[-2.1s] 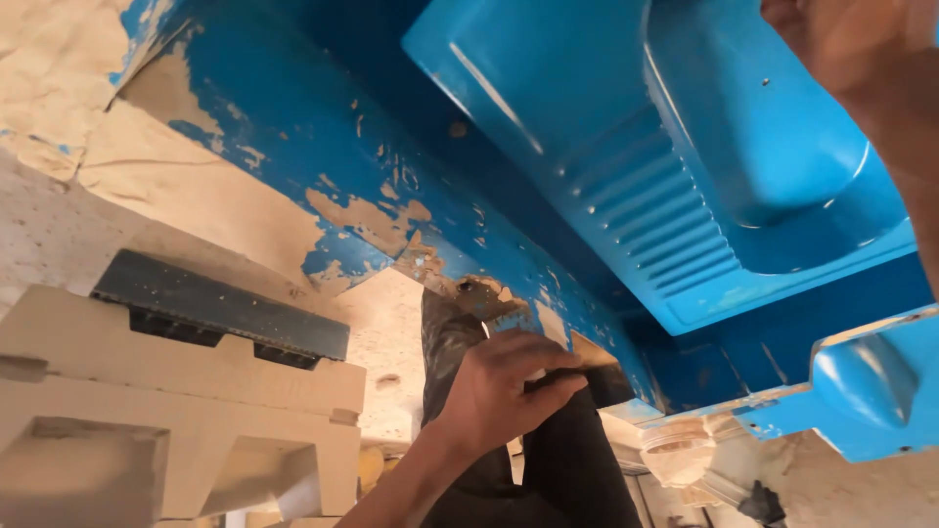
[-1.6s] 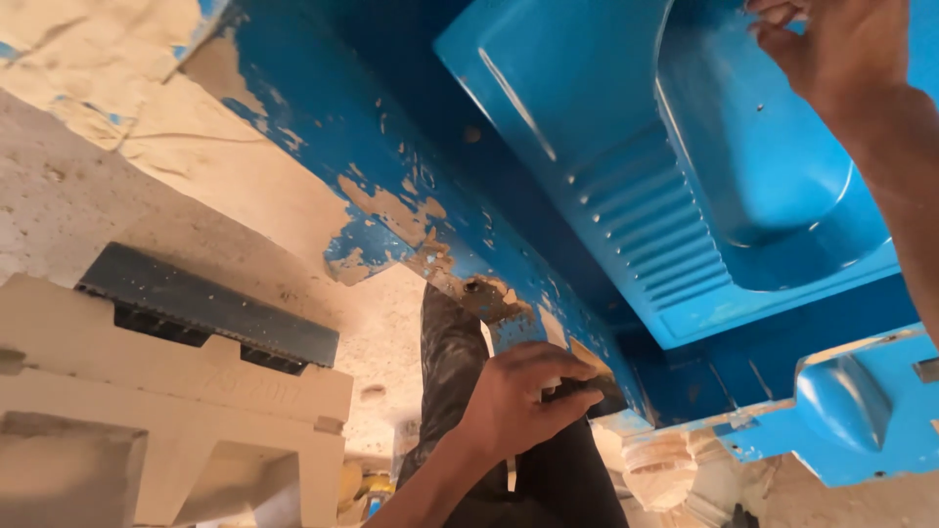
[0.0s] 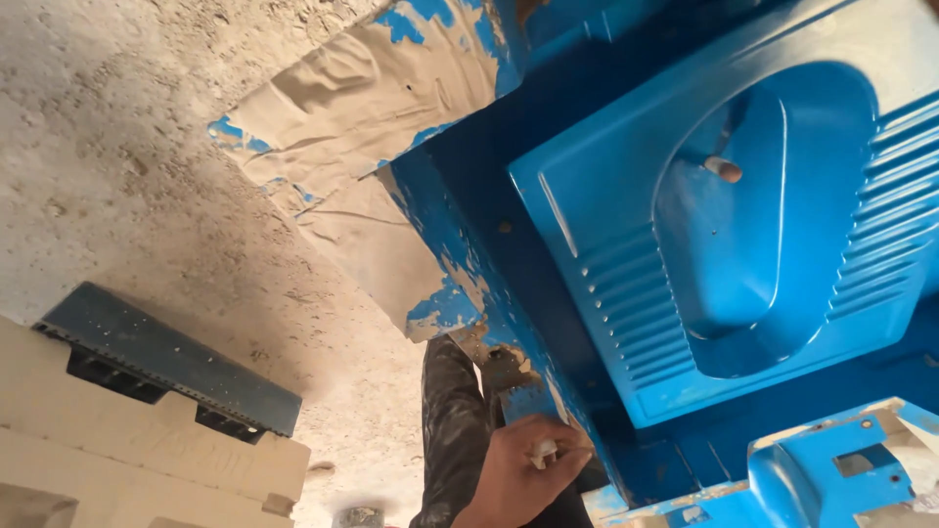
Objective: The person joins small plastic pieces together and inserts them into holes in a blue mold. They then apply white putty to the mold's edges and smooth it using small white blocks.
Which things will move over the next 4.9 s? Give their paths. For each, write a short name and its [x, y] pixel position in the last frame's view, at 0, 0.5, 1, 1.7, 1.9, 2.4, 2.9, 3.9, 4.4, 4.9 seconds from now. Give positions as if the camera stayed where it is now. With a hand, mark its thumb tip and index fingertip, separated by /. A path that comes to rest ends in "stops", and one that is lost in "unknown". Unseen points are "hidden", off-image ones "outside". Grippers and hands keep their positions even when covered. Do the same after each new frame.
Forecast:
small white plastic plug: [544, 452] [538, 448] [543, 434] [583, 374] [568, 352] hidden hidden [461, 217] stops
left hand: [584, 457]/[579, 444] [575, 447]/[572, 440] [575, 431]/[575, 423] [591, 380]/[584, 350] [577, 360]/[563, 336] [472, 212]/[470, 203] [455, 207]/[444, 200] [570, 400]/[569, 390] [574, 424]/[590, 409] [566, 381]/[561, 380]

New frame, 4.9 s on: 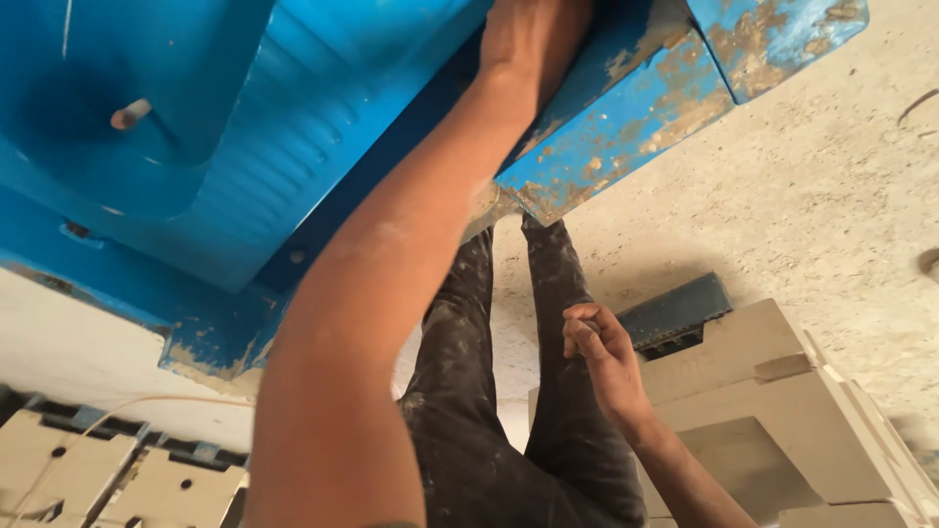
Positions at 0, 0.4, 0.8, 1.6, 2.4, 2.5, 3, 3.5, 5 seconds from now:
white plaster wedge block: hidden hidden hidden outside outside [800, 2] [522, 371] [516, 288] [513, 325]
left hand: [546, 10]/[554, 11] [465, 100]/[461, 90] [473, 93]/[470, 99] [469, 85]/[458, 88] [440, 129]/[424, 153] [451, 122]/[435, 139] [451, 125]/[436, 120] [423, 292]/[426, 284] [449, 354]/[471, 337]
right hand: [575, 325]/[567, 316] [582, 326]/[574, 318] [517, 323]/[511, 315] [672, 198]/[660, 193] outside/[785, 16] [756, 16]/[764, 37] [535, 382]/[515, 367] [489, 307]/[504, 289] [495, 345]/[501, 321]

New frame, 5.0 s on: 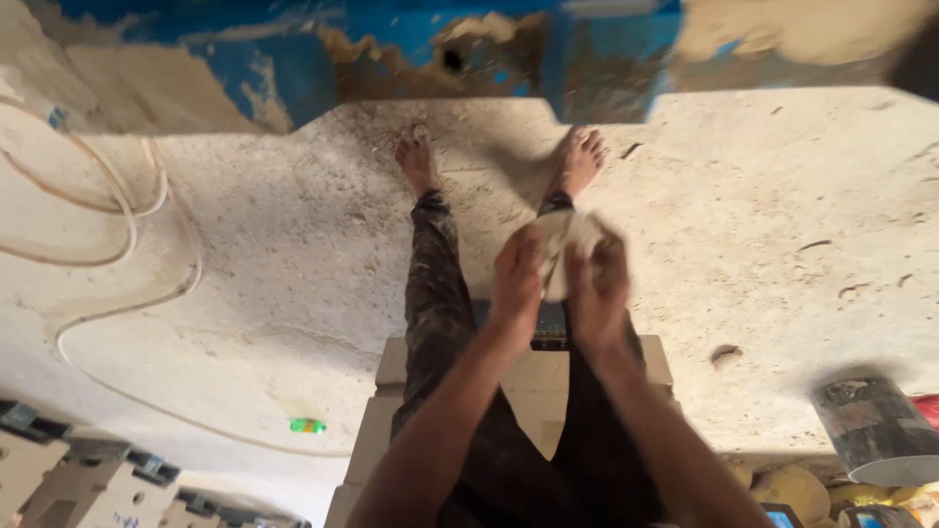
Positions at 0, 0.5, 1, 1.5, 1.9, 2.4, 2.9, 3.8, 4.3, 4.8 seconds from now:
white plaster wedge block: [582, 242] [608, 244] [513, 227] [530, 224] [480, 214] [527, 225] [637, 215] outside outside outside
white plaster wedge block: [549, 246] [527, 234] [466, 216] outside [307, 9] outside outside stops
left hand: [517, 234]/[534, 231] [525, 251]/[514, 211] [450, 194]/[462, 193] outside outside outside [508, 211]/[517, 148] outside outside outside
right hand: [587, 250]/[599, 228] [609, 231]/[622, 215] [522, 218]/[523, 219] [541, 209]/[540, 208] [491, 198]/[491, 197] [538, 210]/[536, 209] [651, 200]/[635, 198] [874, 194]/[817, 174] [776, 230]/[758, 215] [743, 198]/[721, 175]

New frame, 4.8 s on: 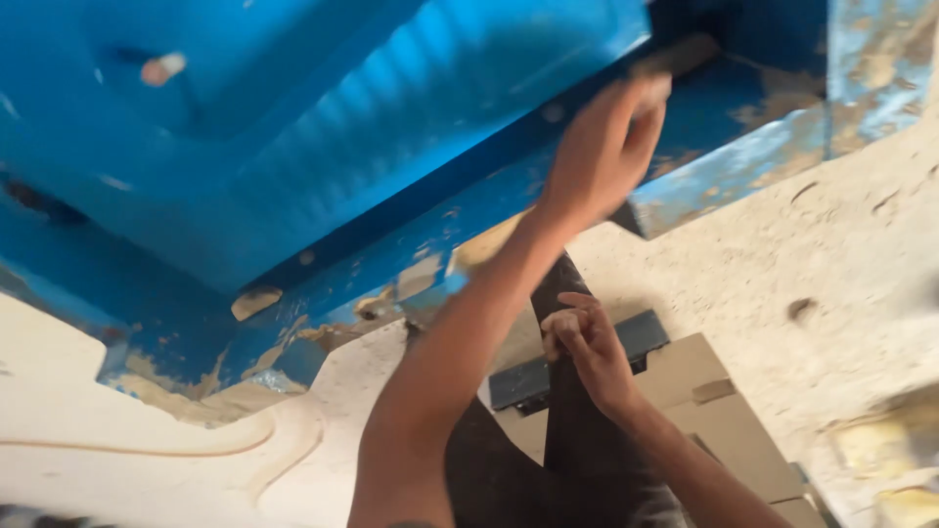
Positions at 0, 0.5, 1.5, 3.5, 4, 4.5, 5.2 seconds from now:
left hand: [654, 124]/[653, 99] [305, 500]/[310, 475] outside outside unknown
right hand: [564, 322]/[559, 299] [334, 458]/[339, 458] outside outside outside outside outside

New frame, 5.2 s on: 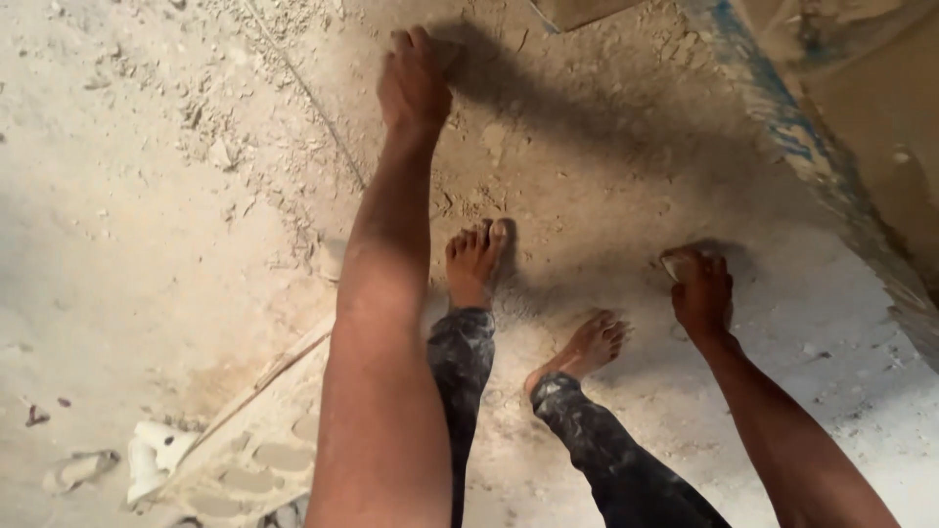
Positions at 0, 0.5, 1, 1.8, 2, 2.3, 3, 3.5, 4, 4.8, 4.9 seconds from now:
speckled white plaster wedge: [440, 56] [578, 511] outside [419, 518] outside hidden outside hidden hidden hidden hidden
thick white plaster wedge: [678, 264] outside outside [667, 479] [670, 521] outside outside outside [915, 509] outside outside
left hand: [433, 79]/[421, 37] [582, 513]/[574, 450] outside/[601, 495] [405, 451]/[449, 418] [389, 475]/[434, 425] outside outside unknown
right hand: [680, 286]/[677, 250] [665, 517]/[632, 505] outside/[899, 524] [694, 466]/[707, 435] [746, 499]/[696, 447] [768, 518]/[706, 451] outside/[744, 525] outside outside/[882, 416] outside/[850, 481] outside

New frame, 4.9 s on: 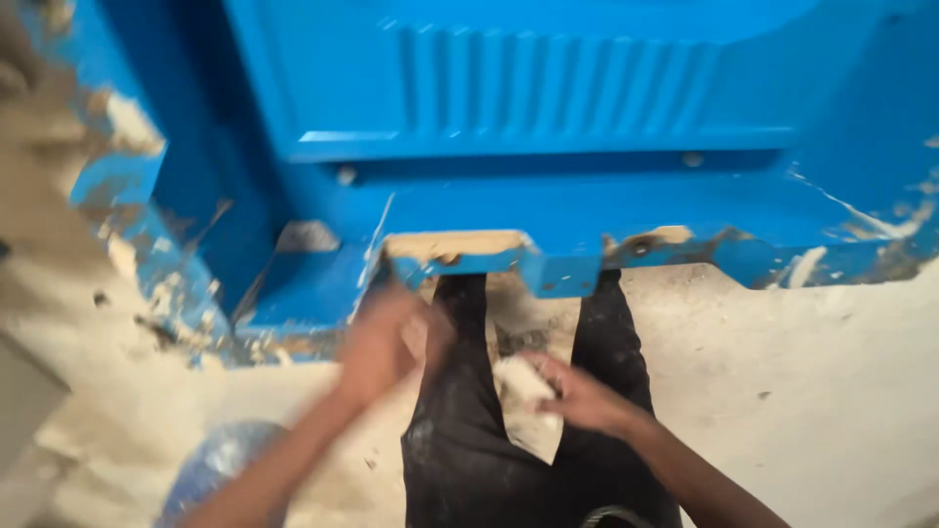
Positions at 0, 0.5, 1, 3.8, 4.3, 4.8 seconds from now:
thick white plaster wedge: [522, 384] [776, 307] [743, 162] hidden hidden hidden
left hand: [438, 335]/[440, 318] [768, 330]/[762, 282] [728, 166]/[713, 172] unknown
right hand: [529, 399]/[520, 348] [747, 375]/[721, 352] [823, 372]/[804, 357] unknown

